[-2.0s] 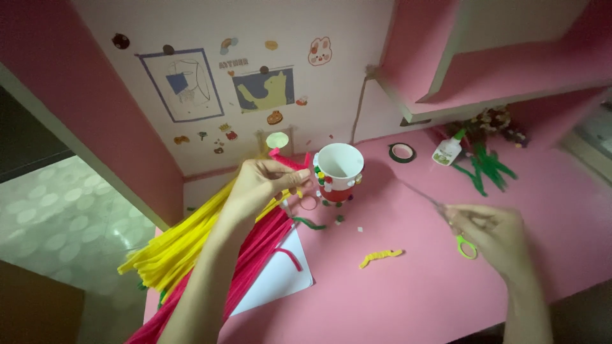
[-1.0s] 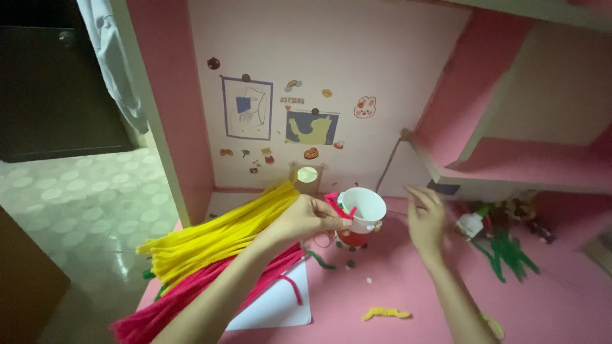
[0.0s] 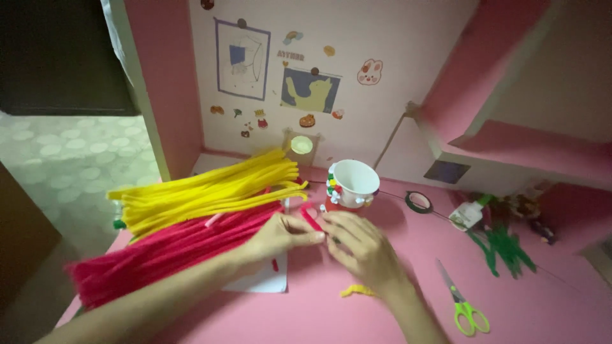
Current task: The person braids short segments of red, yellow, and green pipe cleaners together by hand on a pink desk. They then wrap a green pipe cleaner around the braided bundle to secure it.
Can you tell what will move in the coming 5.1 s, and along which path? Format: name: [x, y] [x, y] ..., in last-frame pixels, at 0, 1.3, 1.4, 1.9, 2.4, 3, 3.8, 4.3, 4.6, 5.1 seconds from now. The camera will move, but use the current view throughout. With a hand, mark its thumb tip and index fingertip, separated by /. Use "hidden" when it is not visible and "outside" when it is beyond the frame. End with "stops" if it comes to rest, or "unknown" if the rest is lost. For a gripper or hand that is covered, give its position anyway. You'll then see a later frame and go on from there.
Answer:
short red crimped pipe cleaner: [312, 221] [309, 223] [306, 221] [314, 210] [324, 223] [319, 228] [319, 236] [318, 230] [318, 227] [320, 223]
left hand: [324, 240]/[328, 238] [320, 232]/[321, 240] [317, 230]/[318, 231] [312, 224]/[318, 223] [317, 229]/[321, 231] [317, 230]/[322, 232] [318, 237]/[319, 234] [318, 240]/[320, 239] [314, 232]/[313, 223] [319, 231]/[317, 221]
right hand: [327, 240]/[322, 222] [324, 233]/[323, 237] [321, 232]/[321, 235] [327, 227]/[333, 226] [331, 226]/[330, 216] [326, 233]/[317, 220] [323, 240]/[322, 242] [323, 249]/[319, 244] [330, 233]/[328, 227] [334, 225]/[333, 221]

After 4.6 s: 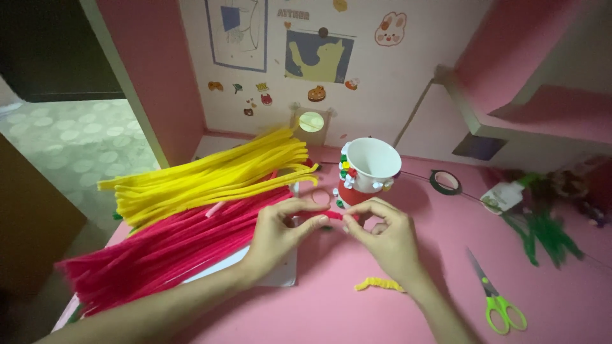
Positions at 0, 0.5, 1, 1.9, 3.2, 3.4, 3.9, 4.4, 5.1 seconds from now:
short red crimped pipe cleaner: [333, 215] [335, 211] [340, 219] [360, 207] [337, 217] [335, 220] [337, 212] stops
short yellow crimped pipe cleaner: [380, 283] [380, 283] [380, 283] [380, 283] [314, 218] [320, 225] [331, 220] [336, 216] [336, 218]
left hand: [328, 222]/[327, 211] [334, 221]/[332, 209] [331, 223]/[334, 213] [357, 287]/[353, 278] [331, 227]/[330, 217] [332, 232]/[331, 217] [326, 210]/[325, 211] [322, 208]/[321, 200] [323, 207]/[320, 198]
right hand: [347, 222]/[345, 214] [352, 212]/[350, 208] [350, 220]/[347, 205] [366, 211]/[365, 205] [344, 223]/[344, 212] [337, 228]/[338, 216] [343, 222]/[343, 209] [355, 212]/[354, 202] [352, 218]/[353, 207]

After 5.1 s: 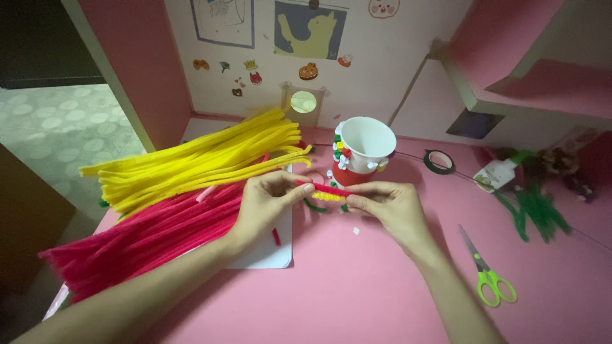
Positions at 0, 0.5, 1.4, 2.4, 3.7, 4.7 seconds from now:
short red crimped pipe cleaner: [330, 190] [332, 193] [342, 198] [316, 207] [316, 235] [310, 207]
short yellow crimped pipe cleaner: [329, 197] [332, 199] [342, 204] [316, 212] [323, 236] [315, 208]
left hand: [316, 187]/[312, 178] [323, 189]/[320, 183] [320, 191]/[318, 193] [256, 202]/[257, 204] [318, 242]/[327, 249] [322, 211]/[324, 206]
right hand: [346, 198]/[347, 187] [350, 201]/[351, 194] [374, 209]/[372, 203] [378, 217]/[375, 214] [368, 194]/[368, 185] [317, 212]/[320, 204]

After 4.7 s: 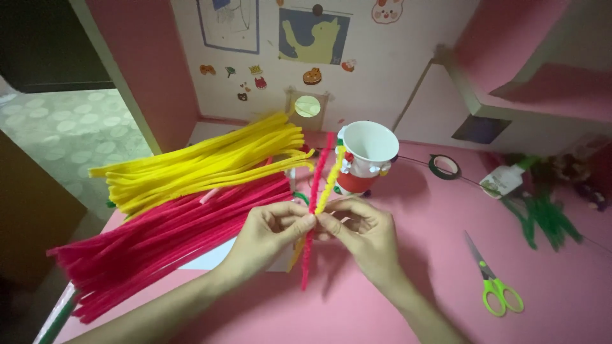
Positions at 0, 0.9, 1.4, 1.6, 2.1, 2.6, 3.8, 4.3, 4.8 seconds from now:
short red crimped pipe cleaner: [312, 212] [313, 210] [320, 218] [320, 219] [320, 218] [321, 218] [314, 214] [319, 222] [322, 233]
left hand: [324, 216]/[326, 212] [312, 217]/[320, 217] [315, 222]/[319, 228] [318, 224]/[321, 228] [313, 216]/[316, 231] [323, 221]/[320, 230] [305, 209]/[306, 218] [314, 213]/[311, 210] [313, 224]/[310, 222]
right hand: [319, 217]/[322, 210] [332, 213]/[327, 204] [321, 220]/[326, 214] [321, 220]/[322, 219] [322, 227]/[323, 222] [320, 225]/[322, 216] [327, 219]/[325, 211] [336, 201]/[322, 220] [317, 231]/[319, 225]

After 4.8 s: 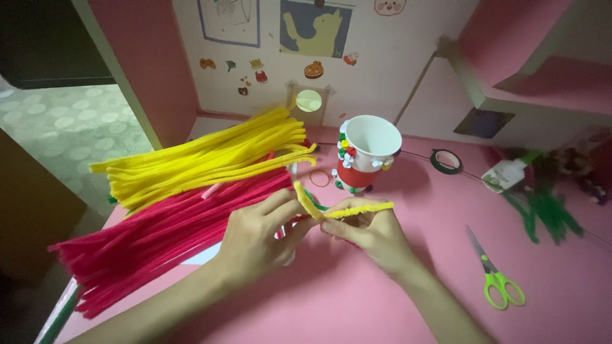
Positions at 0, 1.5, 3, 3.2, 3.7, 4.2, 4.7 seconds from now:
short red crimped pipe cleaner: [323, 227] [316, 220] [315, 201] stops
short yellow crimped pipe cleaner: [322, 215] [320, 222] [310, 204] stops
dark green tape roll: [446, 161] [446, 161] [446, 161] [438, 148] [475, 111] [491, 164] [472, 172]
left hand: [314, 219]/[311, 217] [313, 219]/[311, 232] [304, 199]/[303, 213] stops
right hand: [318, 226]/[320, 219] [326, 222]/[321, 221] [424, 154]/[433, 164] [431, 148]/[430, 148] [466, 136]/[471, 131] [511, 165]/[494, 169] [489, 178]/[473, 174]

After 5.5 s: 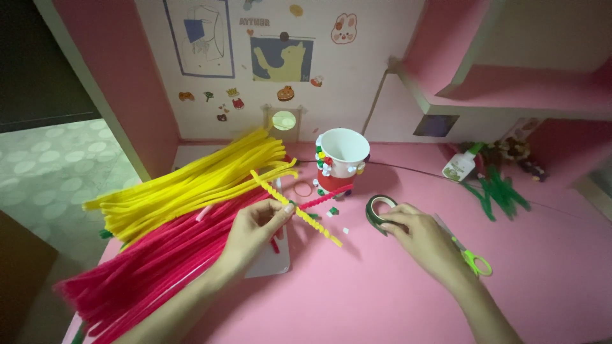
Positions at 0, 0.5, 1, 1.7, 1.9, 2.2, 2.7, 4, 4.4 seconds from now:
short red crimped pipe cleaner: [300, 207] [304, 211] [304, 211] [314, 216] [314, 219] [315, 220] [315, 221] [318, 222] [322, 212]
short yellow crimped pipe cleaner: [296, 210] [299, 213] [301, 213] [310, 216] [310, 219] [307, 218] [309, 219] [319, 224] [317, 215]
left hand: [292, 210]/[291, 221] [299, 213]/[296, 222] [297, 213]/[296, 221] [311, 219]/[310, 227] [310, 221]/[309, 228] [308, 220]/[312, 233] [289, 213]/[309, 229] [312, 233]/[317, 217] [308, 223]/[315, 207]
right hand: [386, 228]/[378, 222] [382, 202]/[380, 200] [313, 220]/[319, 221] [312, 221]/[310, 216] [315, 222]/[315, 219] [313, 225]/[315, 225] [319, 223]/[320, 219] [322, 227]/[317, 214] [331, 216]/[327, 206]

